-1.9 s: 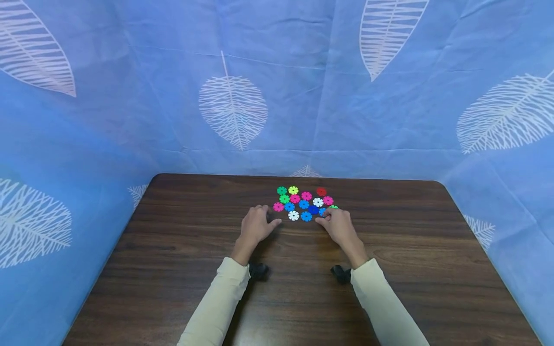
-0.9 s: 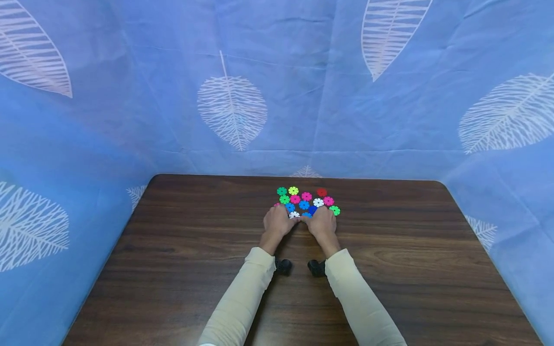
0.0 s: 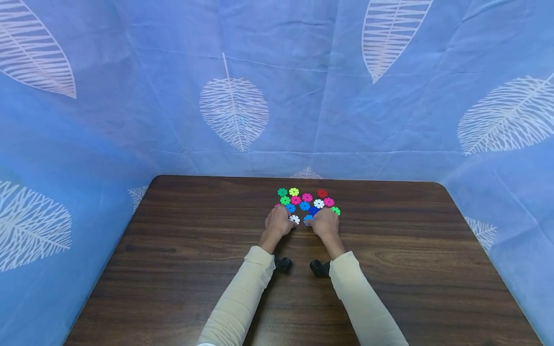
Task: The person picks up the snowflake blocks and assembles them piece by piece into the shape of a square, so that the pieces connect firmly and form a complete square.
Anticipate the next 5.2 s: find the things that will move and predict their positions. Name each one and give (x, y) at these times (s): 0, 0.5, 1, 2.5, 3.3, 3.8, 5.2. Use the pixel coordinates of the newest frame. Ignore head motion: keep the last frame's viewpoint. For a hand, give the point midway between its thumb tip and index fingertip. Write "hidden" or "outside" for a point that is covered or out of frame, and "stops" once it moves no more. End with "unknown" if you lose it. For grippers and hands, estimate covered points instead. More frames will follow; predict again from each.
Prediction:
white snowflake block: (294, 220) (293, 221) (291, 225) (289, 230) (287, 234) (283, 237) (270, 235)
light blue snowflake block: (308, 220) (312, 224) (311, 224) (298, 230) (295, 235) (291, 237) (276, 234)
left hand: (300, 221) (298, 220) (297, 225) (295, 230) (294, 236) (300, 236) (288, 235)
right hand: (318, 224) (322, 220) (319, 220) (307, 225) (304, 230) (301, 233) (332, 211)

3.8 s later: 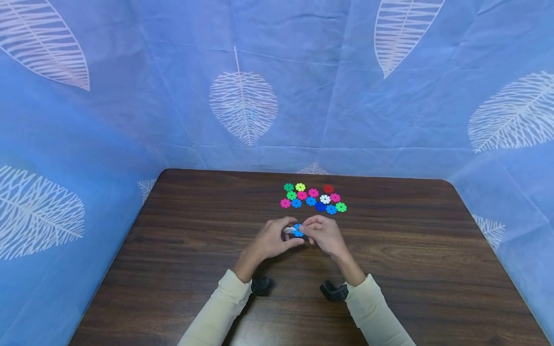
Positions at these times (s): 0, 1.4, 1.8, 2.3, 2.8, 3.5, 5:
white snowflake block: (290, 231) (277, 229) (277, 227) (279, 225) (282, 225) (286, 227) (280, 233)
light blue snowflake block: (298, 231) (282, 228) (282, 226) (285, 224) (288, 225) (292, 227) (289, 230)
light blue snowflake block: (332, 210) (330, 208) (333, 209) (327, 218) (312, 223) (303, 225) (297, 228)
left hand: (307, 231) (295, 229) (294, 228) (297, 225) (301, 227) stops
right hand: (308, 227) (338, 207) (341, 210) (335, 216) (318, 223) (309, 226) (333, 218)

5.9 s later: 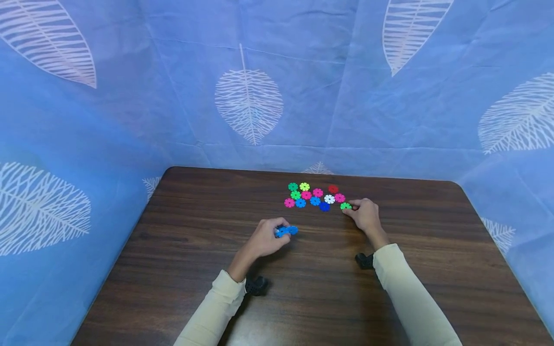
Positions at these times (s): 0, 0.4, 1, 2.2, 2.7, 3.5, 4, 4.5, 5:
light blue snowflake block: (293, 230) (295, 230) (295, 227) (299, 226) (299, 226) (284, 230) (283, 227) stops
green snowflake block: (345, 207) (348, 208) (338, 214) (307, 226) (305, 228) (294, 230) (292, 228) stops
right hand: (353, 205) (355, 208) (344, 212) (313, 222) (311, 224) (332, 217) (334, 207) stops

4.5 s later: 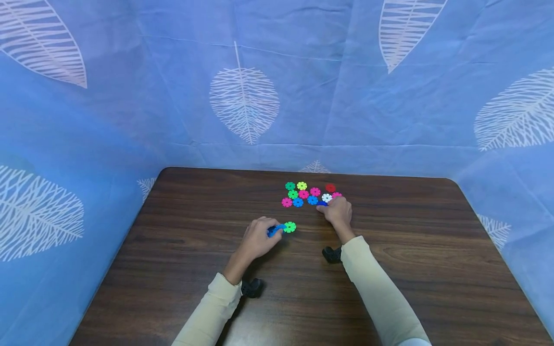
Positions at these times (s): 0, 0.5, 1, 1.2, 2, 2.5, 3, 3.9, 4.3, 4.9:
dark blue snowflake block: (322, 205) (325, 206) (315, 218) (310, 220) (302, 226) (301, 229) (296, 228) (295, 224) (294, 225) (288, 219)
right hand: (330, 209) (334, 207) (322, 216) (318, 219) (310, 225) (308, 229) (325, 212) (321, 199) stops

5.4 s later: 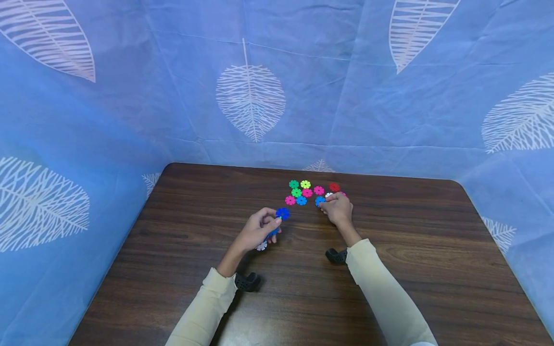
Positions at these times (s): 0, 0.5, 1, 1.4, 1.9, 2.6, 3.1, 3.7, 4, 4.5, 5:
white snowflake block: (261, 245) (264, 251) (272, 255) (276, 257) (278, 259) (280, 262) (283, 261) (272, 258) (270, 257) stops
light blue snowflake block: (268, 236) (268, 242) (273, 245) (277, 247) (279, 248) (281, 251) (283, 250) (273, 247) (273, 246) (271, 247) (267, 246)
light blue snowflake block: (274, 232) (272, 232) (276, 235) (279, 237) (281, 238) (283, 241) (284, 239) (276, 237) stops
dark blue snowflake block: (283, 213) (275, 213) (276, 215) (280, 217) (282, 219) (285, 221) (286, 220) (277, 218) (278, 218) (278, 218) (270, 214)
light blue snowflake block: (320, 202) (322, 207) (308, 214) (298, 216) (292, 218) (292, 220) (294, 218) (283, 217) stops
right hand: (330, 202) (330, 206) (316, 214) (306, 215) (300, 218) (298, 221) (298, 219) (317, 205) (313, 202) stops

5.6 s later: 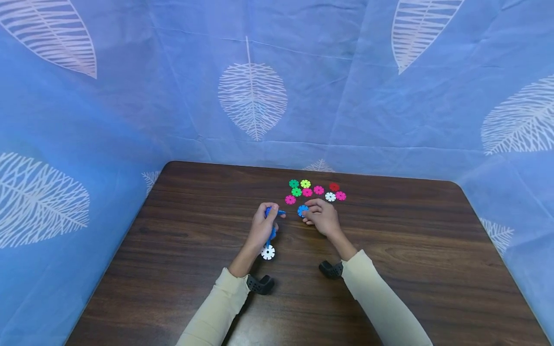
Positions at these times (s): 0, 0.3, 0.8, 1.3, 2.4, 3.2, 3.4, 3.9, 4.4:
light blue snowflake block: (274, 233) (275, 233) (277, 234) (278, 235) (269, 236) (263, 234) stops
dark blue snowflake block: (268, 211) (270, 212) (272, 212) (274, 212) (263, 216) (257, 216) stops
light blue snowflake block: (303, 210) (300, 214) (295, 215) (294, 216) (282, 215) (274, 213) stops
left hand: (284, 206) (285, 207) (288, 208) (290, 209) (280, 210) (272, 209) (271, 209) (271, 208) (276, 208)
right hand: (310, 208) (307, 211) (302, 211) (301, 211) (308, 210) (297, 203) (298, 204) (301, 199) (302, 206)

